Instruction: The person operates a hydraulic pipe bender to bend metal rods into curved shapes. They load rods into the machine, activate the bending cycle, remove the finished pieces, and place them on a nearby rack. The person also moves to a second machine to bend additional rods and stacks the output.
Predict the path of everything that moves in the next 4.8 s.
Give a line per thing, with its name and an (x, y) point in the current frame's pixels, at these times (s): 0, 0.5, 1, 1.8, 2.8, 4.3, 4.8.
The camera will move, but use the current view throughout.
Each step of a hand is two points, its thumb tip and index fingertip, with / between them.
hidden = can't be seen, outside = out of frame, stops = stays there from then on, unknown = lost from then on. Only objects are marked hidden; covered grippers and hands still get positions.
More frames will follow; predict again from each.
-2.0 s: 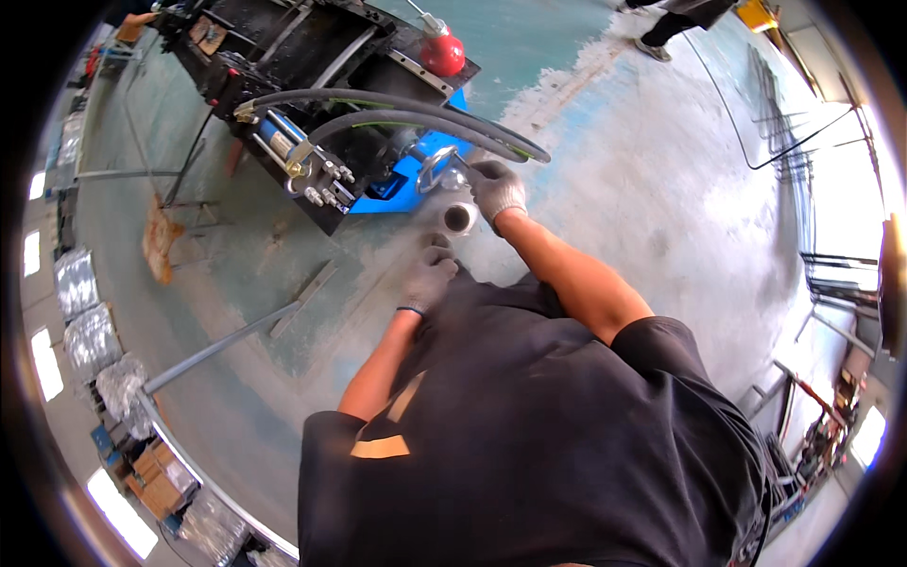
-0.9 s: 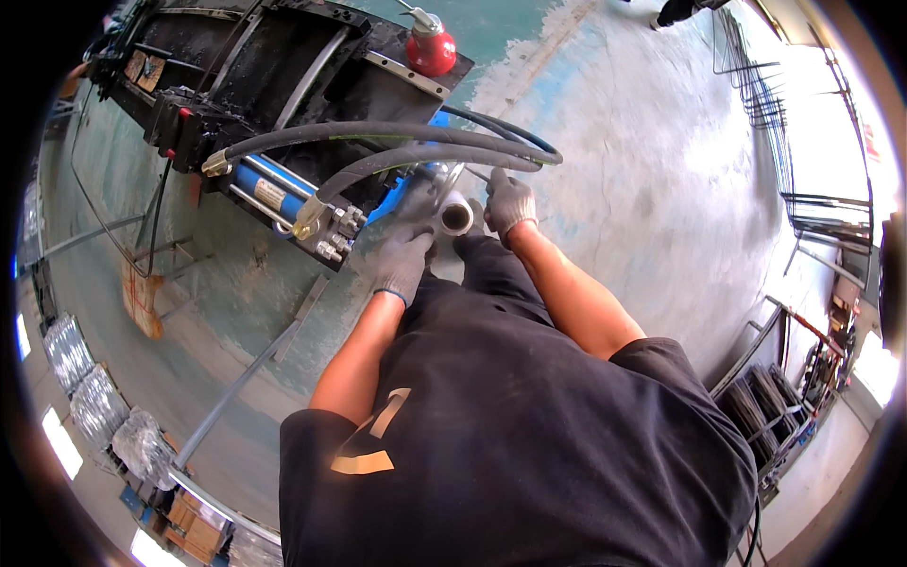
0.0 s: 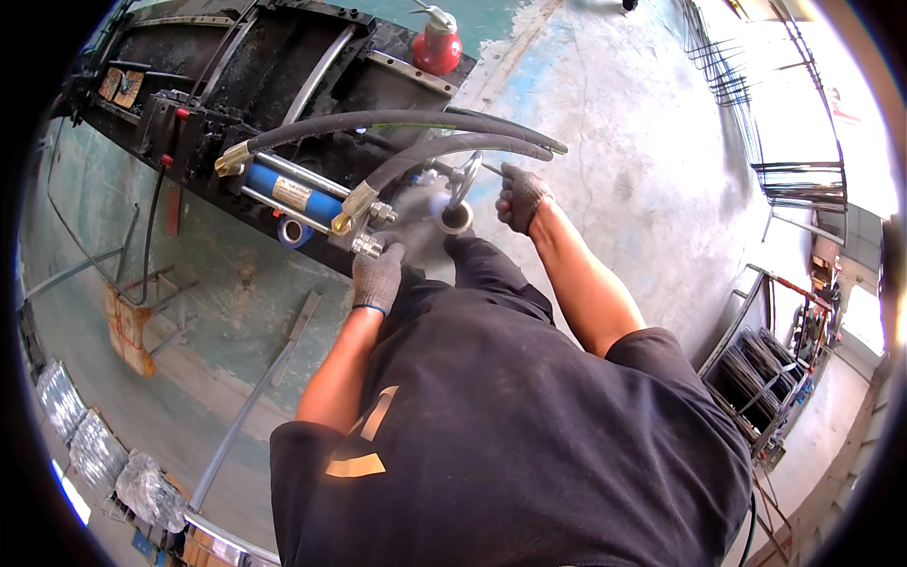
left hand: (396, 246)/(398, 240) (418, 252)/(419, 244) (440, 243)/(438, 238) (491, 202)/(494, 194) (463, 189)/(469, 194) (469, 183)/(466, 190) (476, 194)/(475, 193)
right hand: (495, 197)/(499, 182) (504, 165)/(497, 185) (484, 176)/(488, 167) (471, 207)/(470, 191) (464, 176)/(473, 177) (480, 185)/(479, 177) (468, 173)/(470, 177)

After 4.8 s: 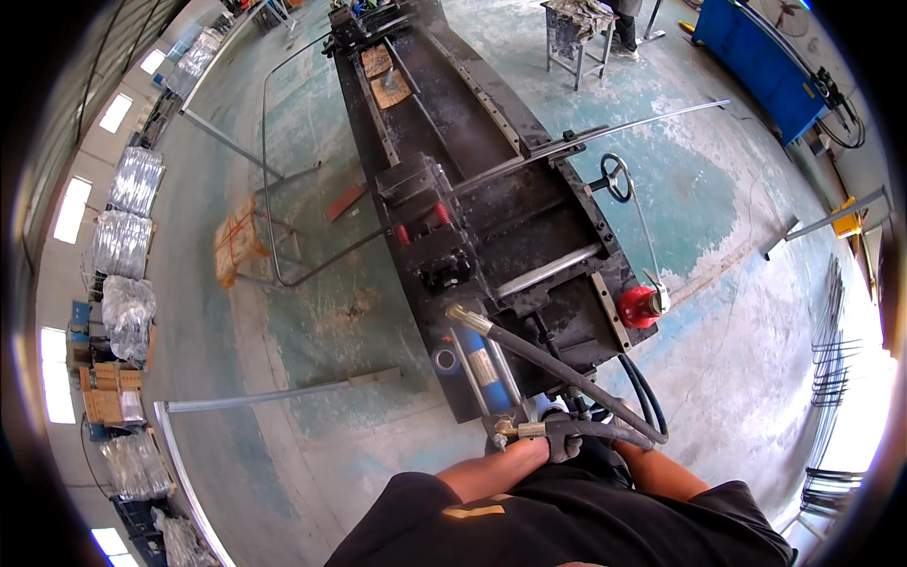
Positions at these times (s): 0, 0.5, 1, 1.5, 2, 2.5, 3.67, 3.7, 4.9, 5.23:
left hand: (584, 422)/(585, 422) (579, 423)/(580, 419) (577, 411)/(582, 421) (579, 414)/(580, 416) (567, 405)/(575, 410) (556, 397)/(558, 407) (637, 431)/(631, 429) (639, 426)/(633, 424) (679, 364)/(675, 366) (691, 338)/(685, 347)
right hand: (592, 409)/(591, 408) (588, 411)/(584, 404) (576, 419)/(586, 407) (579, 424)/(587, 405) (572, 413)/(562, 415) (603, 458)/(603, 449) (732, 348)/(730, 351) (731, 348)/(729, 351) (724, 230)/(725, 233) (719, 203)/(720, 206)

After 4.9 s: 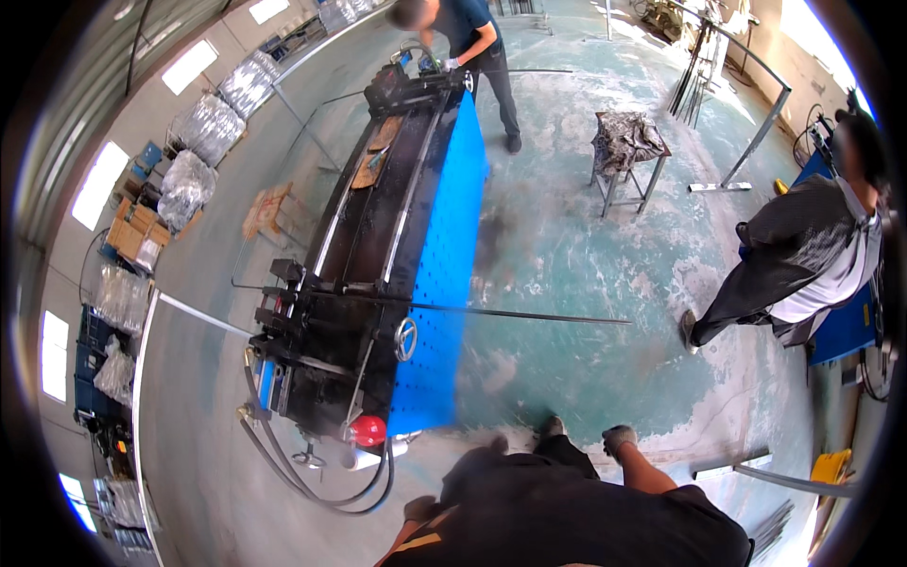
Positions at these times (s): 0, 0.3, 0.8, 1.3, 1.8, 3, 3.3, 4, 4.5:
left hand: (434, 502)/(435, 502) (451, 493)/(444, 495) (447, 493)/(443, 493) (446, 492)/(444, 490) (429, 522)/(433, 520) (316, 461)/(323, 462) (307, 454)/(316, 456) (332, 459)/(324, 462) (331, 467)/(334, 472)
right hand: (602, 434)/(603, 438) (605, 408)/(606, 411) (593, 434)/(597, 435) (593, 428)/(595, 431) (577, 441)/(578, 443) (325, 526)/(336, 509) (311, 504)/(329, 491) (313, 464)/(321, 454) (321, 465)/(335, 464)

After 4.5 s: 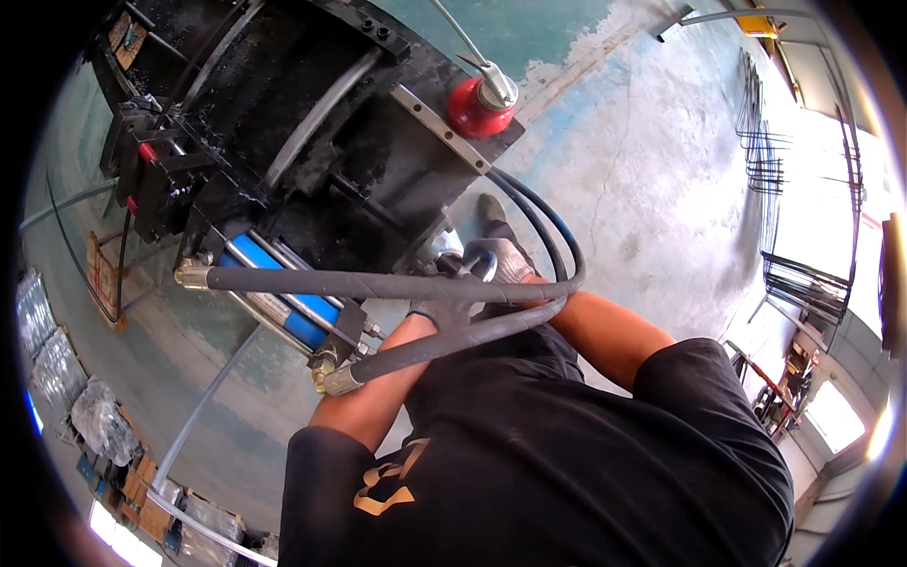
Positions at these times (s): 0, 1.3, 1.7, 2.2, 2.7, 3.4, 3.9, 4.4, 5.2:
chrome handwheel with crank handle: (471, 269) (471, 281) (467, 288) (452, 287) (458, 288) (458, 280) (464, 287) (484, 271) (457, 270)
left hand: (465, 271)/(475, 272) (462, 289)/(464, 287) (458, 256)/(469, 253) (455, 263)/(470, 256) (450, 262)/(468, 254) (428, 279)/(448, 268) (465, 283)/(471, 271) (462, 254)/(476, 248) (463, 265)/(466, 246)
right hand: (460, 282)/(464, 262) (484, 295)/(485, 252) (478, 304)/(470, 275) (446, 309)/(442, 287) (455, 275)/(453, 260) (458, 268)/(461, 266) (458, 313)/(464, 269) (459, 274)/(483, 268) (454, 264)/(457, 245)

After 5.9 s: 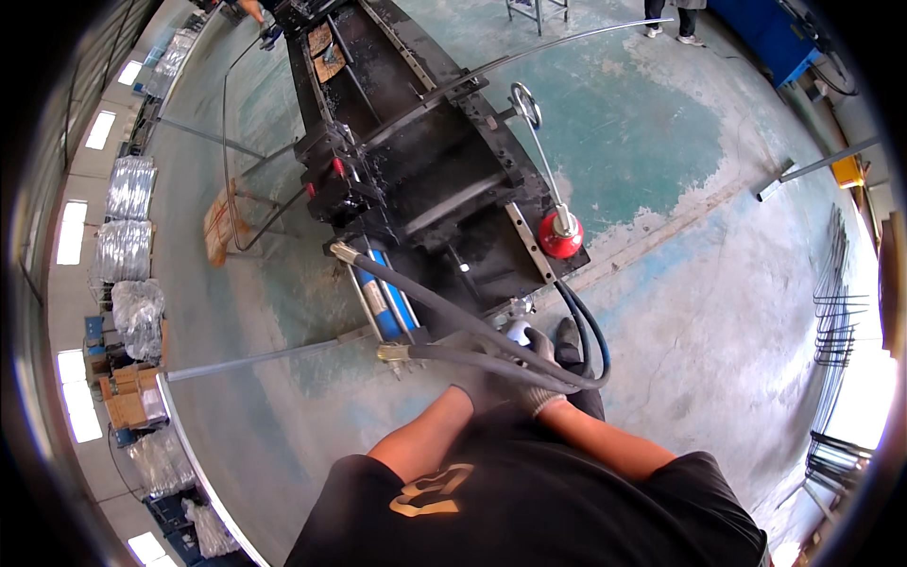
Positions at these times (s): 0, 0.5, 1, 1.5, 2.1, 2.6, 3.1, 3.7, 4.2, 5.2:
chrome handwheel with crank handle: (499, 344) (509, 359) (524, 360) (515, 366) (516, 367) (518, 367) (516, 363) (509, 362) (518, 365) (525, 362)
left hand: (508, 358)/(518, 352) (525, 360)/(527, 353) (534, 349)/(547, 347) (523, 354)/(535, 348) (536, 345)/(543, 351) (546, 338)/(546, 349) (519, 346)/(523, 346) (482, 252)/(483, 245) (535, 321)/(533, 322) (513, 374)/(520, 372)
right hand: (503, 360)/(523, 333) (515, 371)/(525, 346) (514, 371)/(531, 352) (519, 376)/(533, 357) (517, 374)/(529, 363) (521, 380)/(529, 371) (524, 373)/(524, 354) (531, 359)/(541, 347) (527, 368)/(532, 355) (541, 353)/(554, 344)

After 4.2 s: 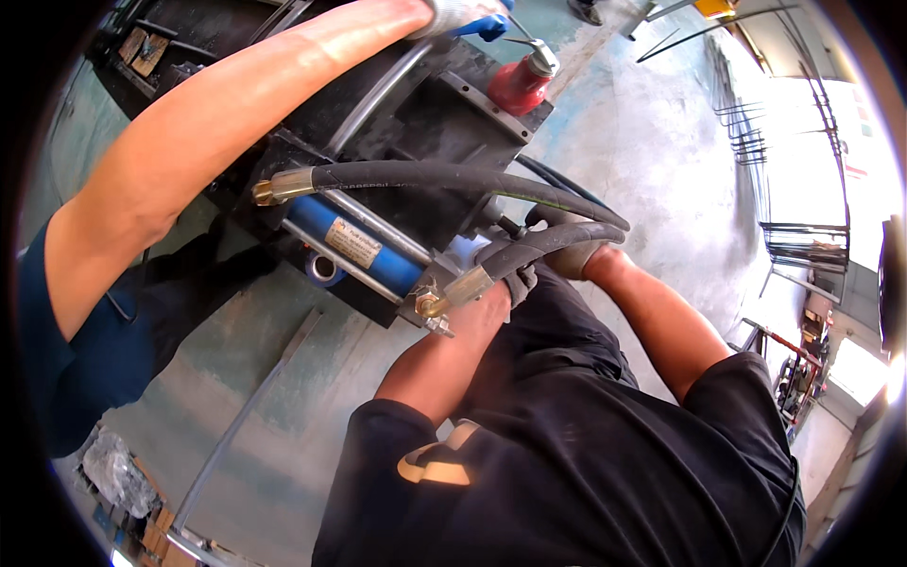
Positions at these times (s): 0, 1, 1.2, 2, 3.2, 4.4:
left hand: (515, 194)/(515, 195) (514, 267)/(519, 260) (513, 265)/(515, 261) (501, 286)/(504, 267) (506, 258)/(512, 265) (557, 311)/(552, 305)
right hand: (538, 247)/(532, 231) (542, 224)/(549, 208) (536, 227)/(543, 214) (530, 236)/(532, 223) (525, 233)/(531, 224) (543, 279)/(536, 258)

